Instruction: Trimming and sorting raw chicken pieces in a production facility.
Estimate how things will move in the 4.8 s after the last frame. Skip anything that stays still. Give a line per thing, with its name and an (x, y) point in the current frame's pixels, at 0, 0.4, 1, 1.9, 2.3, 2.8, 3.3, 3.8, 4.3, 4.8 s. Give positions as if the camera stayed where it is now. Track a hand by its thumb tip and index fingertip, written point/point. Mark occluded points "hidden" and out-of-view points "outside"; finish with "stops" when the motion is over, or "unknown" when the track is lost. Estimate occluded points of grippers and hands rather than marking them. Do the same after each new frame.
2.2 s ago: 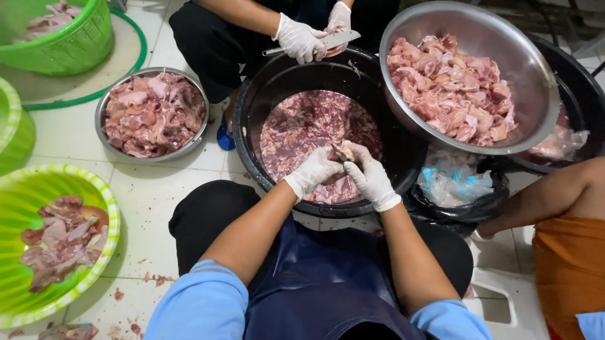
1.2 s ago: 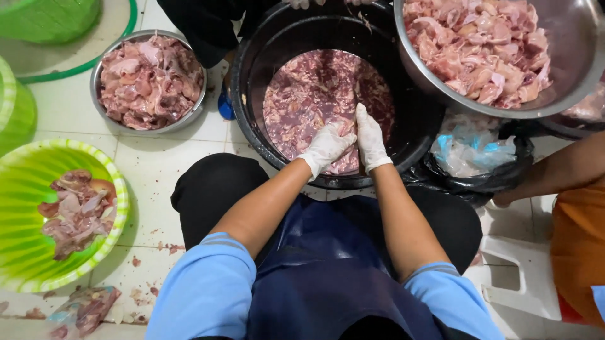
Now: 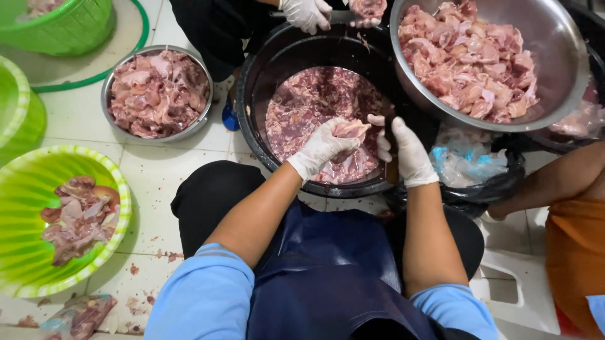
wooden-handled knife: (390, 142) (355, 131) (360, 108) (363, 132) (355, 116) (356, 110) (371, 146) (374, 165) (365, 168) (387, 146)
raw chicken thigh piece: (350, 131) (345, 133) (349, 137) (345, 129) (344, 133) (342, 136) (344, 135) (350, 136) (360, 138) (372, 141)
left hand: (359, 140)/(352, 120) (363, 148)/(359, 140) (359, 151)/(360, 141) (354, 142)/(350, 127) (355, 155)/(357, 147) (351, 147)/(350, 138) (345, 148)/(345, 134) (351, 146)/(353, 128) (369, 167)/(363, 123) (376, 155)/(372, 139)
right hand: (394, 118)/(371, 117) (351, 136)/(353, 121) (366, 110)/(360, 117) (366, 124)/(361, 114) (351, 122)/(352, 124) (354, 116)/(350, 130) (373, 118)/(371, 130) (363, 131)/(359, 138) (359, 132)/(355, 141) (366, 142)/(368, 138)

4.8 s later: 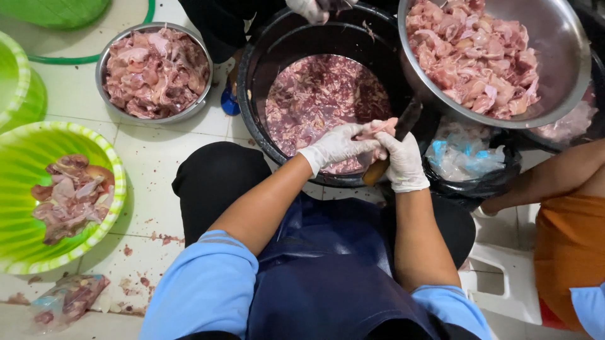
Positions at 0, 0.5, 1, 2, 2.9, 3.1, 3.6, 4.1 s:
wooden-handled knife: (394, 139) (404, 139) (408, 136) (405, 138) (399, 135) (382, 135) (368, 122) (379, 134)
raw chicken thigh piece: (378, 133) (381, 141) (381, 136) (368, 120) (365, 126) stops
left hand: (381, 148)/(378, 131) (381, 138)/(380, 137) (385, 130)/(386, 128) (370, 109)/(371, 99) (366, 111)/(368, 106) (365, 107)/(368, 106) (373, 109)/(378, 113) (376, 112)/(380, 116)
right hand: (373, 134)/(376, 130) (380, 127)/(387, 123) (389, 121)/(391, 124) (408, 118)/(406, 96) (417, 117)/(398, 108) (386, 132)/(383, 109) (373, 140)/(376, 116) (379, 139)/(381, 112)

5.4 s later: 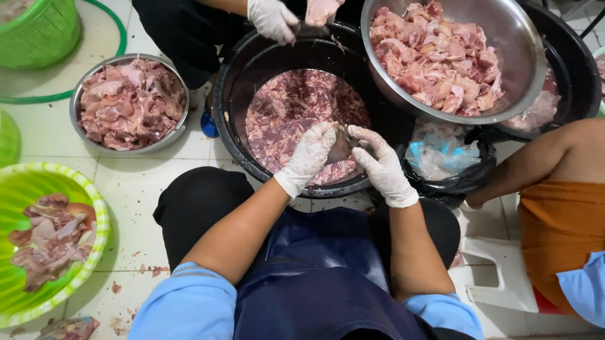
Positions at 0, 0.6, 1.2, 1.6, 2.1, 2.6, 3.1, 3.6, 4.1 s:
wooden-handled knife: (348, 144) (347, 148) (338, 149) (359, 157) (346, 152) (380, 158) (345, 153) (364, 149) (363, 153)
raw chicken thigh piece: (338, 143) (339, 140) (341, 139) (339, 144) (339, 139) (343, 150) (332, 145) (329, 134) (331, 140)
left hand: (350, 129)/(355, 131) (342, 130)/(345, 122) (348, 141)/(355, 130) (348, 146)/(356, 131) (342, 147)/(348, 134) (340, 157)/(355, 138) (341, 151)/(347, 138) (325, 140)/(337, 115) (334, 137)/(339, 111)
right hand: (353, 148)/(354, 127) (353, 151)/(353, 123) (348, 151)/(354, 119) (359, 137)/(352, 124) (344, 155)/(355, 118) (379, 130)/(368, 123) (345, 145)/(340, 124) (363, 127)/(358, 110) (365, 120)/(359, 113)

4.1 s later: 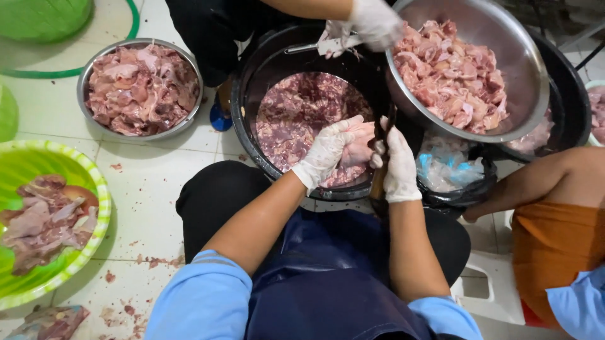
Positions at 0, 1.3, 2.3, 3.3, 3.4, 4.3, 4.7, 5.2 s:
wooden-handled knife: (383, 159) (365, 160) (354, 153) (382, 147) (383, 149) (383, 158) (359, 150) (352, 146)
raw chicken thigh piece: (357, 143) (344, 135) (335, 127) (355, 145) (357, 146) (356, 143) (348, 141) (346, 141)
left hand: (361, 140)/(367, 115) (337, 122)/(346, 107) (334, 115)/(342, 102) (337, 133)/(330, 116) (339, 132)/(326, 109) (365, 156)/(358, 136) (359, 156)/(354, 143) (359, 156)/(352, 141)
right hand: (389, 126)/(382, 119) (370, 140)/(362, 132) (357, 142)/(356, 127) (357, 147)/(365, 133) (359, 152)/(367, 133) (383, 146)/(380, 130) (357, 158)/(361, 133) (355, 153)/(360, 133)

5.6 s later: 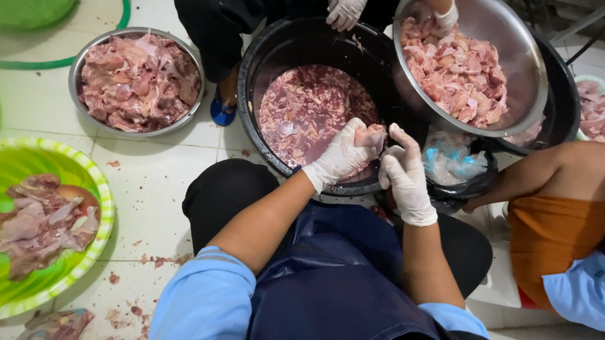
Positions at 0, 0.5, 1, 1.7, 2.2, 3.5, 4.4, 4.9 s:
wooden-handled knife: (387, 157) (380, 147) (383, 150) (407, 148) (383, 145) (406, 163) (378, 153) (401, 157)
left hand: (387, 153)/(377, 136) (375, 157)/(374, 142) (382, 153)/(375, 139) (376, 153)/(371, 138) (376, 161)/(371, 145) (366, 156)/(370, 138) stops
right hand: (387, 156)/(394, 130) (379, 154)/(384, 129) (385, 158)/(392, 131) (404, 145)/(412, 123) (386, 151)/(391, 129) (414, 144)/(416, 123) (374, 159)/(386, 129) (398, 148)/(407, 126)

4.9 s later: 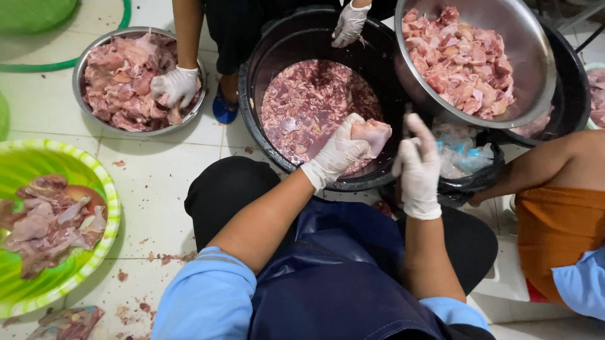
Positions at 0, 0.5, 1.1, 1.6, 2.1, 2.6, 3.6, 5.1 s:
wooden-handled knife: (405, 151) (394, 163) (396, 166) (423, 161) (413, 128) (410, 155) (488, 158) (373, 151)
raw chicken thigh piece: (372, 136) (371, 135) (291, 104) (62, 240) (55, 235) stops
small pale raw chicken piece: hidden hidden hidden (341, 158) (341, 158) (341, 158) hidden (349, 131)
left hand: (369, 147)/(371, 128) (363, 149)/(365, 122) (317, 98)/(314, 93) (102, 227)/(91, 214) (92, 206)/(90, 197) (185, 102)/(184, 103) (346, 174)/(348, 160) (349, 153)/(352, 128)
right hand: (402, 142)/(410, 119) (396, 149)/(396, 119) (417, 143)/(403, 149) (429, 140)/(415, 136) (437, 130)/(421, 125) (436, 135)/(423, 136) (502, 153)/(484, 147) (373, 132)/(368, 123)

